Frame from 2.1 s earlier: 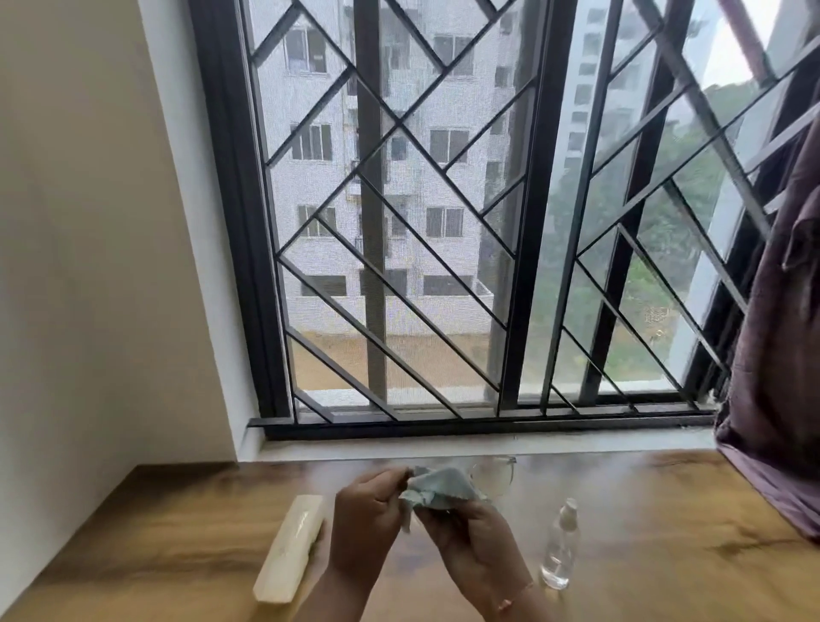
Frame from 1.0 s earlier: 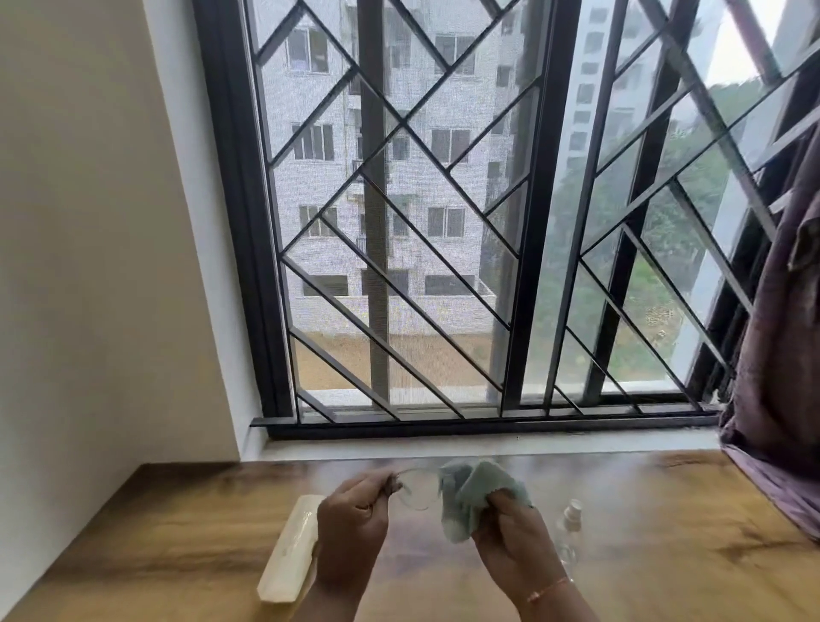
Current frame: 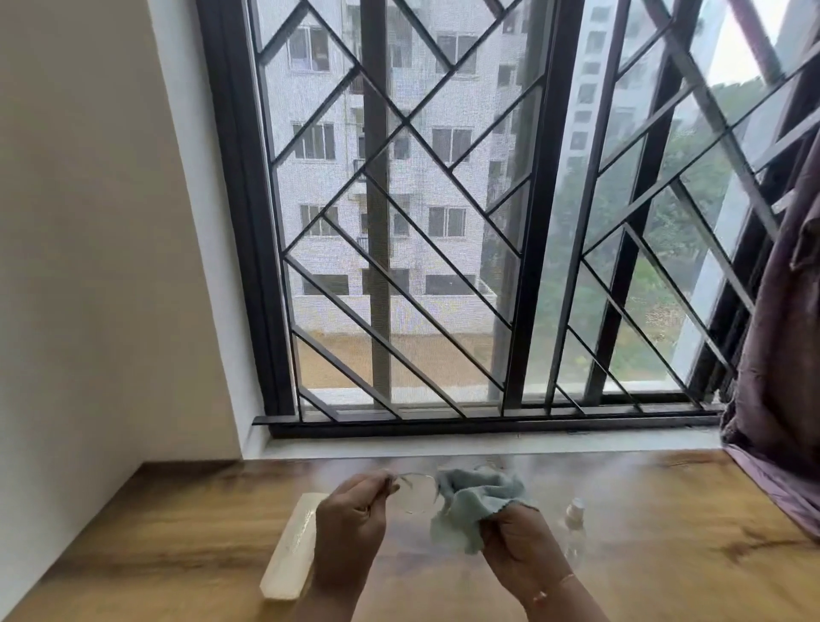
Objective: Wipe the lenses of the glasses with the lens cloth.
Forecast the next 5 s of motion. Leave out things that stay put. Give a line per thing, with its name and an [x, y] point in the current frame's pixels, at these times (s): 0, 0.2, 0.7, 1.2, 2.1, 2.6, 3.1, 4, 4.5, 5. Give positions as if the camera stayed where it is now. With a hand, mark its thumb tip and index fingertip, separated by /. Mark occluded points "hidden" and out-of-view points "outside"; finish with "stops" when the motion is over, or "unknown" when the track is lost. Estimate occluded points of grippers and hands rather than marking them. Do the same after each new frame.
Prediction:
clear-framed glasses: [438, 485] [442, 485] [433, 488] [427, 478] [435, 480] [439, 474] [436, 474] [452, 476] [453, 469] [412, 450]
light green lens cloth: [473, 503] [476, 495] [473, 507] [496, 496] [520, 482] [524, 486] [525, 489] [517, 496] [512, 506] [529, 583]
left hand: [391, 490]/[397, 481] [393, 492]/[398, 481] [385, 491]/[393, 482] [376, 483]/[378, 463] [392, 487]/[390, 469] [386, 472]/[389, 454] [378, 471]/[378, 440] [446, 476]/[438, 452] [425, 464]/[424, 460] [375, 452]/[375, 447]
right hand: [453, 510]/[440, 491] [466, 475]/[458, 475] [453, 521]/[443, 501] [494, 496]/[482, 494] [507, 468]/[498, 452] [510, 472]/[513, 456] [511, 471]/[504, 446] [496, 485]/[506, 494] [491, 477]/[496, 477] [535, 557]/[527, 551]

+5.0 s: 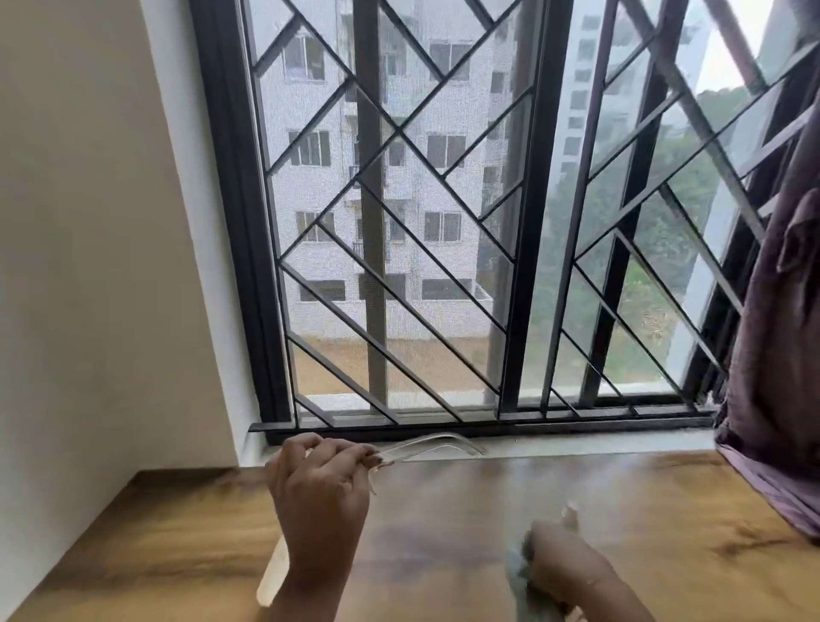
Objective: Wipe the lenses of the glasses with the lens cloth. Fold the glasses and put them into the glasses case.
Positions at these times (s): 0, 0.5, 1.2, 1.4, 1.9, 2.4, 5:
clear-framed glasses: [407, 455] [406, 455] [411, 469] [410, 472] [411, 484] [406, 494] hidden
light green lens cloth: [525, 587] [462, 501] [461, 483] [455, 484] [458, 493] [513, 463] hidden
left hand: [370, 457]/[370, 453] [370, 450]/[368, 442] [386, 448]/[389, 432] [385, 447]/[388, 435] [381, 458]/[384, 439] [379, 464]/[381, 449] unknown
right hand: [531, 561]/[523, 555] [486, 524]/[470, 505] [460, 496]/[458, 455] [453, 497]/[448, 460] [455, 495]/[456, 471] [503, 469]/[507, 445] outside

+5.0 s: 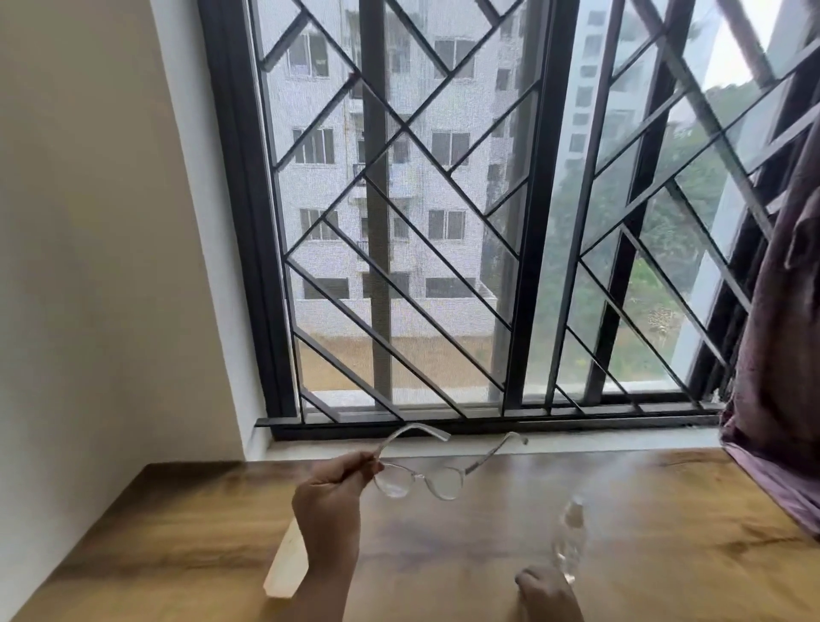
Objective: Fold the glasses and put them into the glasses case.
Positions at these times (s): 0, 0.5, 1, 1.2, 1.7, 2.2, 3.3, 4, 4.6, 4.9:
clear-framed glasses: hidden [429, 467] [437, 457] [436, 456] [443, 433] [446, 437] [446, 447] [451, 442] [454, 450] [423, 434]
right hand: outside [500, 496]/[513, 468] [496, 447]/[500, 432] [495, 440]/[497, 423] [490, 419]/[480, 410] [478, 429]/[478, 421] [488, 443]/[488, 429] [499, 444]/[495, 432] [470, 439]/[466, 441] [484, 417]/[484, 391]

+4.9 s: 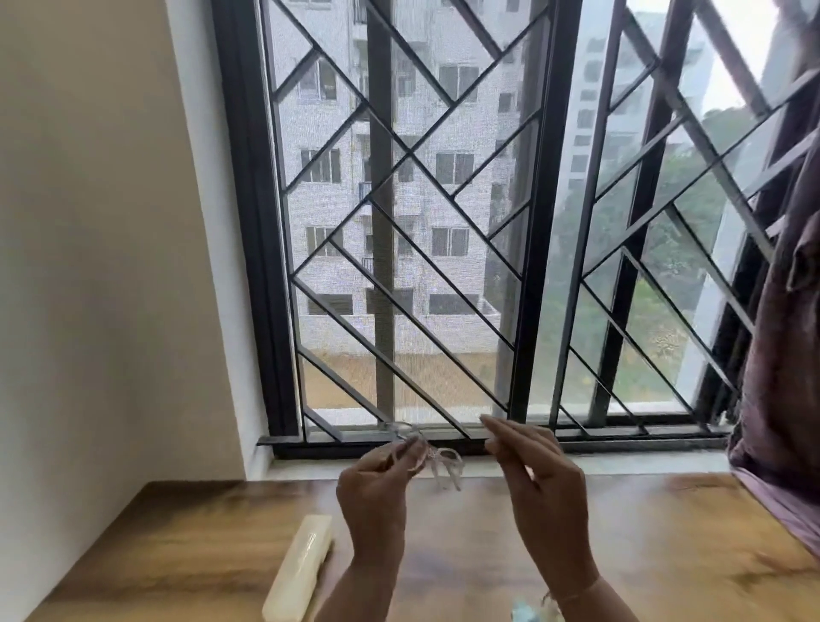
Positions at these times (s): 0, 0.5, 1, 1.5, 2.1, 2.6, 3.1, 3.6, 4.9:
clear-framed glasses: [425, 457] [429, 462] [437, 465] [439, 470] [443, 471] [447, 469] [443, 477] [434, 517] [432, 573]
left hand: [423, 446]/[415, 435] [425, 464]/[424, 454] [420, 481]/[418, 458] [377, 498]/[383, 455] [378, 509]/[384, 451] [383, 527]/[389, 454] [379, 532]/[387, 463] [373, 570]/[387, 508] [374, 612]/[386, 561]
right hand: [487, 440]/[487, 413] [487, 472]/[477, 454] [497, 470]/[489, 461] [500, 472]/[493, 461] [499, 467]/[506, 459] [506, 469]/[508, 456] [501, 489]/[500, 472] [487, 527]/[482, 514] [478, 585]/[473, 572]

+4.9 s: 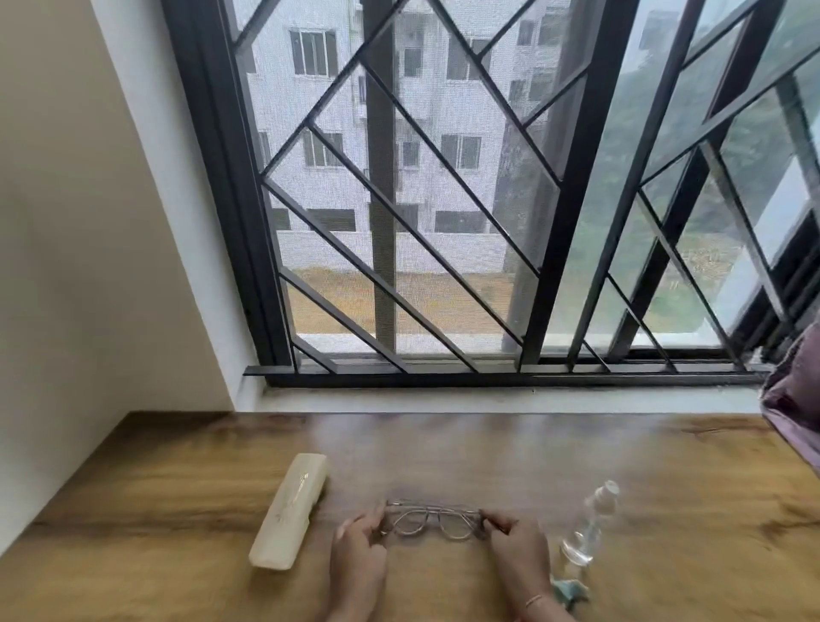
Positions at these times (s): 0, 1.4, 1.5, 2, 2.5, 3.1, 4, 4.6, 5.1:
clear-framed glasses: [433, 519] [429, 517] [429, 517] [429, 517] [429, 517] [429, 517] [408, 457] stops
cream plastic glasses case: [288, 510] [303, 498] [326, 480] [417, 457] [414, 460] [414, 456] stops
left hand: [370, 554]/[384, 501] [306, 564]/[269, 528] [321, 540]/[293, 505] [368, 475]/[360, 424] [372, 477]/[350, 419] [372, 477]/[340, 418] stops
right hand: [482, 529]/[476, 514] [340, 480]/[332, 445] [358, 471]/[358, 439] [461, 479]/[450, 476] [464, 485]/[454, 465] [443, 455]/[446, 437] [427, 485]/[422, 476] [426, 494]/[422, 484] [432, 495]/[425, 483]

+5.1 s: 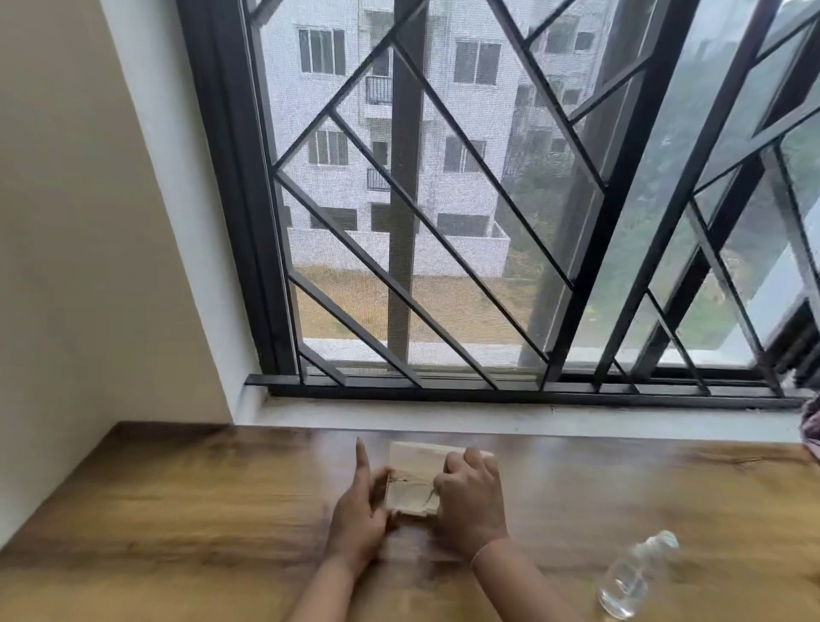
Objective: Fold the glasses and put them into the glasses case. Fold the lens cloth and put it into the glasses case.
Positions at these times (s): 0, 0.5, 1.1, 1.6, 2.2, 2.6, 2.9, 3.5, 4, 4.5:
cream plastic glasses case: [425, 481] [430, 481] [437, 487] [434, 491] [438, 487] [438, 488] [383, 507] [321, 545] [315, 550] [315, 550]
left hand: [386, 512]/[350, 445] [385, 514]/[353, 444] [387, 514]/[345, 440] [387, 510]/[344, 440] [393, 503]/[390, 463] [392, 499]/[390, 464] [355, 546]/[339, 522] [304, 612]/[281, 602] [240, 588]/[253, 592] [488, 611]/[482, 594]
right hand: [452, 530]/[445, 517] [442, 506]/[436, 493] [482, 458]/[474, 458] [474, 510]/[472, 479] [473, 516]/[480, 483] [473, 512]/[480, 488] [428, 495]/[430, 478] [360, 506]/[342, 483] [449, 532]/[441, 497] [564, 600]/[552, 596]

